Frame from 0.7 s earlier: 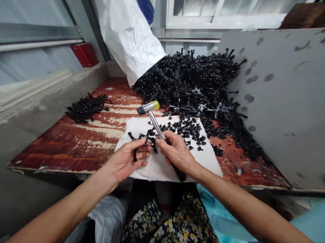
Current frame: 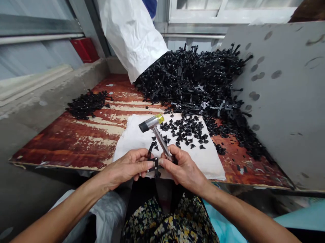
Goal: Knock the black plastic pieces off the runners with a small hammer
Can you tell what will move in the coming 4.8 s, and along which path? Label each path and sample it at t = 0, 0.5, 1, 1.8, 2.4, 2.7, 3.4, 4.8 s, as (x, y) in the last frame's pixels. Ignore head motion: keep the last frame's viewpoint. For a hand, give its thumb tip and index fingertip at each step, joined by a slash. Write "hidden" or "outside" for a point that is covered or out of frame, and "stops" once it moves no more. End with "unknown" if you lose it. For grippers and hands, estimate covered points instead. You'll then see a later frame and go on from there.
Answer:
small hammer with yellow and black head: (160, 140) (168, 141) (175, 142) (181, 144) (181, 143) (181, 143) (176, 143) (175, 128)
black plastic cross-shaped runner: (153, 162) (146, 163) (152, 165) (143, 158) stops
left hand: (161, 163)/(154, 166) (155, 156)/(145, 160) (159, 157)/(156, 161) (150, 150)/(148, 150) (152, 150)/(149, 150) (153, 149)/(150, 150) (151, 149)/(144, 152) (150, 150)/(143, 153)
right hand: (159, 158)/(165, 161) (187, 158)/(172, 142) (195, 161)/(182, 146) (196, 161)/(184, 145) (197, 161)/(184, 145) (196, 161)/(184, 146) (194, 161)/(182, 146) (189, 156)/(174, 133)

